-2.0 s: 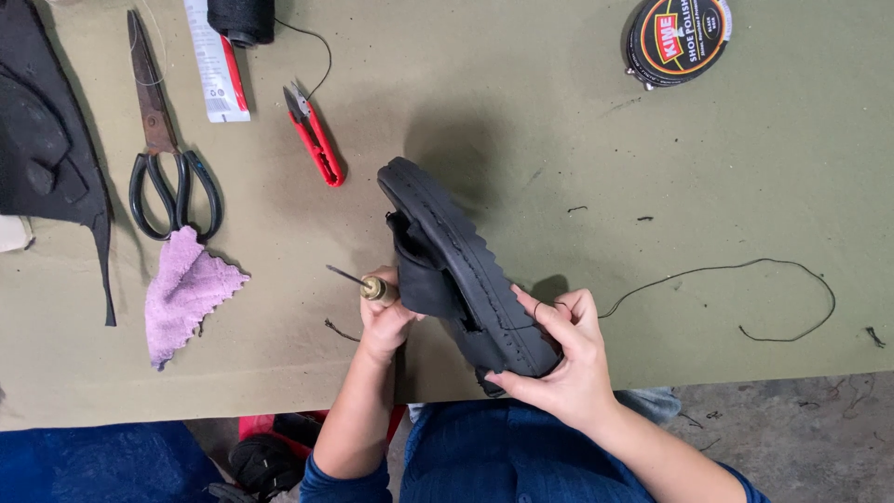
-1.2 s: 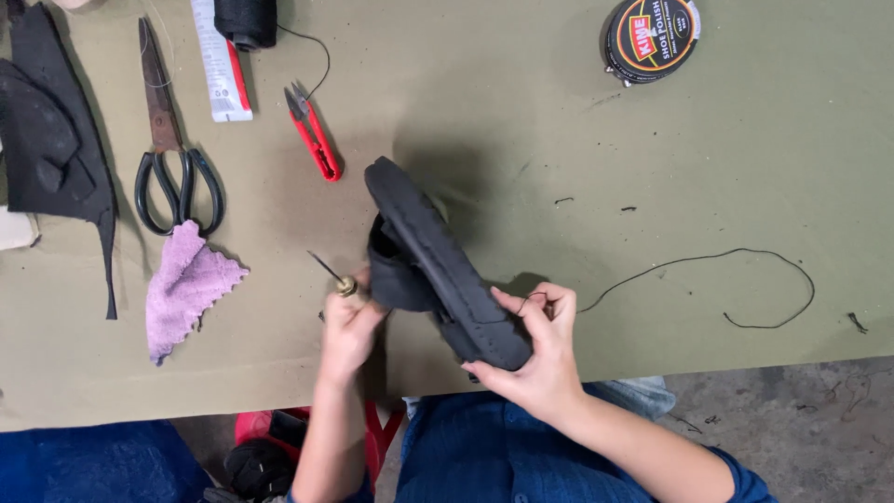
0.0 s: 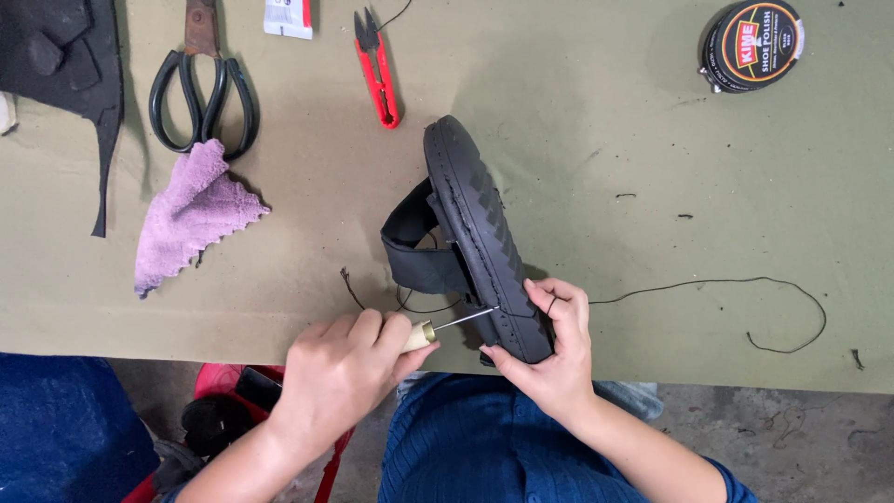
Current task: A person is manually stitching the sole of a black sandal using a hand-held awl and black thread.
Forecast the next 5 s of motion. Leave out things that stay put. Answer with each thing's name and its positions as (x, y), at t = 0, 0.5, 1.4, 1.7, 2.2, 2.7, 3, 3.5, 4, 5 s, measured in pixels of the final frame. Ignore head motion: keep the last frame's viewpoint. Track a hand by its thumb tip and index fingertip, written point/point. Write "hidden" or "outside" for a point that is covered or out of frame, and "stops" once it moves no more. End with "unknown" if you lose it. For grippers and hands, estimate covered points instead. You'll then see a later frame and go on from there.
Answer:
black sandal: (472, 245) (471, 244) (468, 240) (459, 226) (485, 250) (478, 247) (474, 242) (475, 243) (483, 243) (539, 219)
awl with wooden handle: (423, 333) (425, 312) (449, 344) (456, 331) (466, 312) (435, 306) (425, 316) (433, 314) (398, 303) (438, 300)
long black thread: (654, 288) (653, 288) (653, 289) (651, 289) (667, 288) (661, 286) (659, 286) (660, 284) (664, 286) (709, 278)
left hand: (440, 346)/(384, 347) (431, 331)/(384, 323) (410, 334)/(394, 343) (519, 306)/(500, 281) (464, 346)/(435, 326) (426, 302)/(446, 283) (420, 319)/(435, 289) (427, 316)/(442, 289) (410, 320)/(402, 277) (463, 309)/(462, 287)
right hand: (487, 347)/(528, 285) (488, 347)/(529, 284) (482, 346)/(521, 288) (508, 316)/(514, 283) (494, 348)/(533, 283) (494, 346)/(536, 280) (491, 344)/(531, 278) (494, 345)/(535, 279) (501, 346)/(543, 278) (571, 306)/(609, 255)

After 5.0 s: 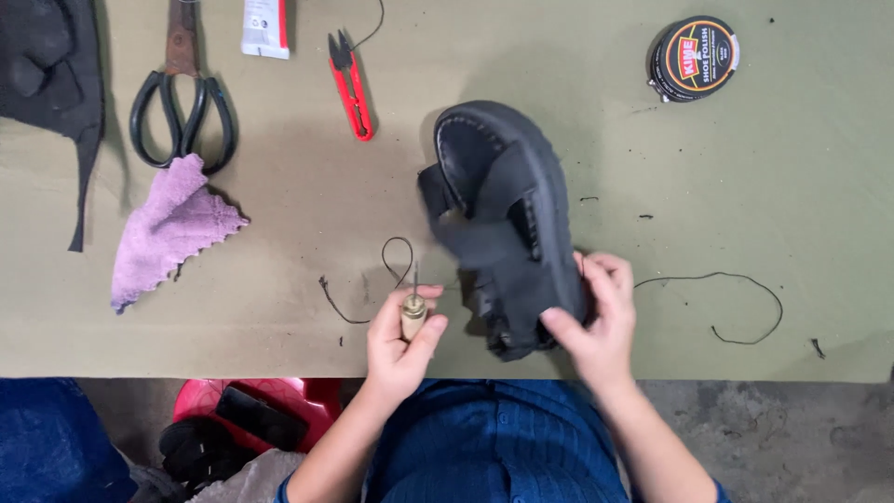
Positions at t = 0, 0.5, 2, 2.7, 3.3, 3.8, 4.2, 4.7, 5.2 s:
black sandal: (506, 226) (546, 211) (526, 260) (521, 254) (522, 234) (496, 234) (488, 227) (487, 225) (493, 228)
awl with wooden handle: (413, 307) (413, 300) (512, 324) (516, 322) (501, 333) (471, 371) (460, 392) (454, 405) (481, 368)
left hand: (438, 315)/(436, 294) (436, 303)/(434, 304) (493, 348)/(505, 308) (506, 343)/(505, 297) (498, 354)/(488, 306) (470, 391)/(454, 340) (455, 413)/(452, 358) (458, 433)/(445, 372) (466, 393)/(473, 336)
right hand: (541, 309)/(575, 259) (842, 312)/(869, 316) (587, 268)/(583, 278) (548, 329)/(561, 299) (553, 319)/(567, 289) (539, 321)/(548, 296) (543, 314)/(545, 298) stops

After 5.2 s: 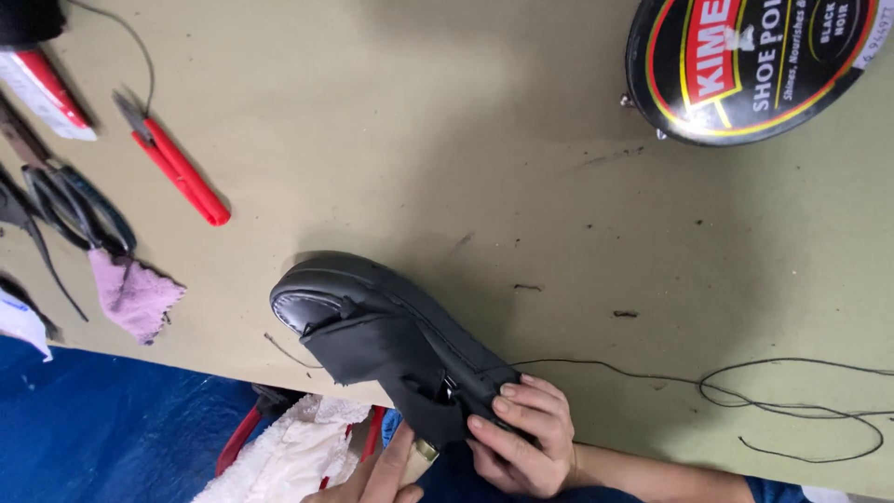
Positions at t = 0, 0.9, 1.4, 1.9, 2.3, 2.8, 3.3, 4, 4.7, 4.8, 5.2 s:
black sandal: (394, 349) (399, 370) (394, 365) (388, 356) (388, 354) (389, 352) (388, 349) (383, 358) (384, 353) stops
left hand: (404, 476)/(415, 419) outside/(425, 447) (417, 489)/(416, 428) (420, 489)/(419, 418) (418, 478)/(423, 419) (423, 480)/(424, 414) (415, 477)/(422, 409) (420, 478)/(413, 416) (424, 475)/(421, 412) (418, 475)/(420, 412) (411, 474)/(413, 418)
right hand: (474, 436)/(475, 424) (475, 435)/(474, 423) (471, 434)/(469, 423) (470, 426)/(465, 417) (469, 420)/(465, 420) (472, 420)/(462, 420) (466, 417)/(459, 414) (471, 420)/(460, 411) (475, 416)/(465, 414) stops

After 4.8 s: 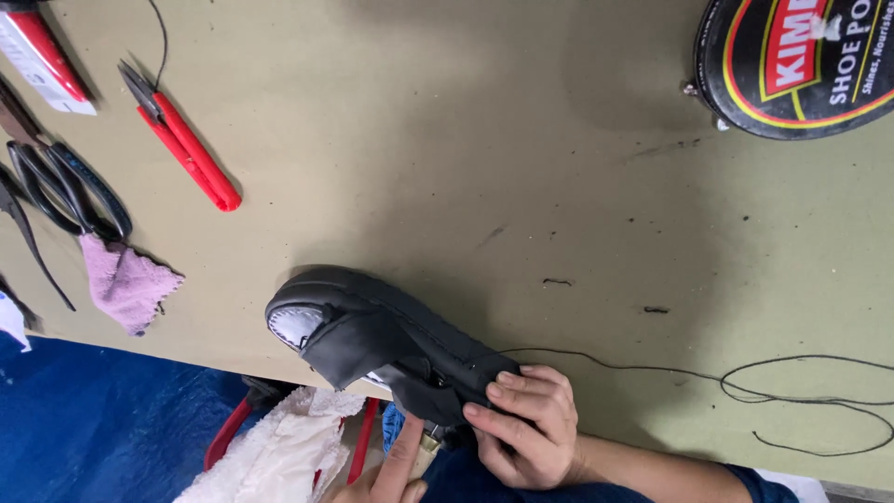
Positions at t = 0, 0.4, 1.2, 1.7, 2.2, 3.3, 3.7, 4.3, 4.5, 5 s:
black sandal: (391, 349) (395, 352) (396, 356) (433, 374) (403, 384) (402, 377) (410, 361) (399, 380) stops
awl with wooden handle: (427, 447) (422, 452) (438, 441) (434, 428) (405, 437) (406, 429) (415, 415) (410, 432) stops
long black thread: (722, 380) (722, 380) (722, 380) (751, 381) (733, 408) (698, 446) (671, 443) (685, 454) (690, 453) (712, 473)
left hand: (419, 474)/(422, 411) (412, 474)/(415, 417) (438, 465)/(431, 401) (431, 450)/(426, 417) (408, 439)/(418, 418) (406, 434)/(417, 415) (417, 428)/(414, 405) (398, 441)/(415, 421) stops
right hand: (483, 414)/(473, 411) (480, 412)/(471, 410) (485, 415)/(477, 411) outside/(612, 418) (505, 499)/(505, 485) (451, 493)/(459, 478) outside outside outside outside

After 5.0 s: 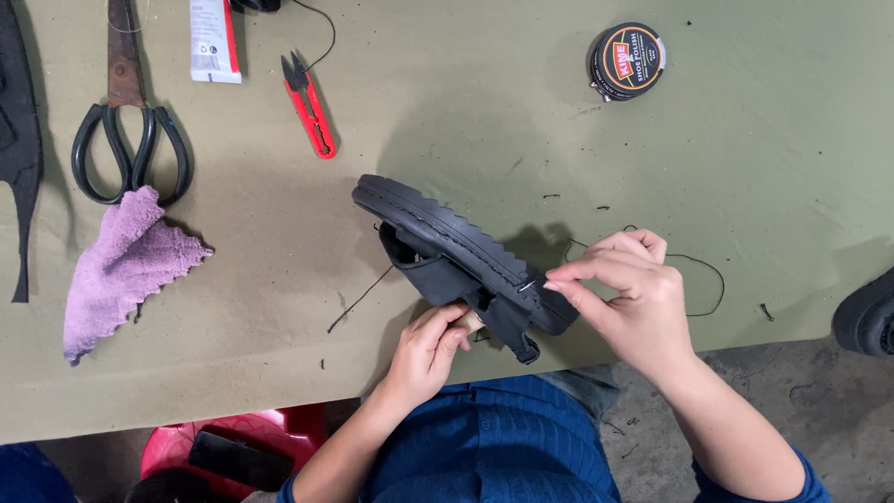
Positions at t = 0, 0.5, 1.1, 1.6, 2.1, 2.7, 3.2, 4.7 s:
black sandal: (461, 268) (462, 266) (458, 265) (471, 253) (478, 247) (477, 256) (471, 257) (463, 261)
awl with wooden handle: (471, 321) (471, 321) (469, 319) (475, 316) (472, 320) (464, 332) (471, 332) (456, 336)
long black thread: (670, 254) (669, 254) (653, 253) (633, 247) (627, 248) stops
left hand: (458, 329)/(473, 312) (459, 328)/(472, 310) (457, 325)/(473, 314) (462, 330)/(467, 303) (463, 337)/(465, 307) (450, 342)/(463, 326) (459, 354)/(461, 321) (441, 349)/(459, 334)
right hand: (555, 280)/(555, 283) (547, 278)/(545, 284) (558, 285)/(540, 290) (534, 300)/(554, 265) (537, 295)/(553, 261) (533, 305)/(549, 268) (532, 303)/(547, 268) (525, 302)/(529, 262)

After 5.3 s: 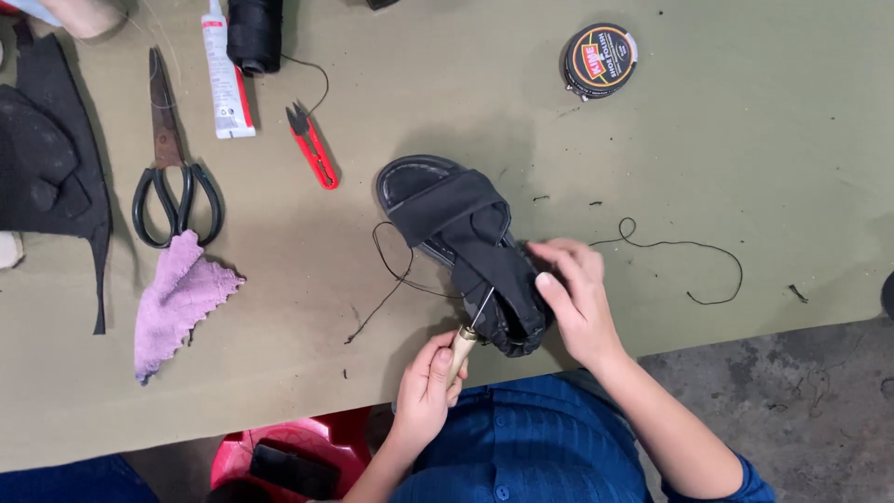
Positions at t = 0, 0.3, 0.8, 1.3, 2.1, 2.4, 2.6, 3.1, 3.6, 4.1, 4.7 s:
black sandal: (464, 251) (468, 244) (473, 244) (471, 243) (469, 243) (468, 244) (468, 243) (469, 245) (469, 244) (486, 248) (439, 291)
awl with wooden handle: (464, 340) (465, 337) (462, 329) (465, 332) (468, 328) (469, 329) (468, 330) (475, 325) (89, 498) (428, 154) (339, 207)
long black thread: (626, 239) (638, 241) (650, 232) (643, 234) (634, 235) (637, 237) (637, 237) (640, 238) (363, 319) (645, 252) (645, 252)
left hand: (447, 352)/(465, 339) (449, 353)/(464, 336) (447, 349)/(455, 330) (450, 349)/(459, 331) (453, 342)/(467, 329) (454, 345)/(469, 332) (454, 345)/(468, 334) (460, 340)/(476, 325) outside/(71, 461) (440, 171)/(433, 129) (375, 199)/(376, 168)
right hand: (544, 274)/(529, 250) (550, 285)/(556, 233) (518, 268)/(515, 258) (508, 266)/(518, 265) (499, 270)/(497, 264) (500, 271)/(498, 264) (500, 270)/(498, 264) (501, 271)/(500, 263) (507, 268)/(500, 263) (549, 254)/(535, 242) (521, 321)/(528, 332)

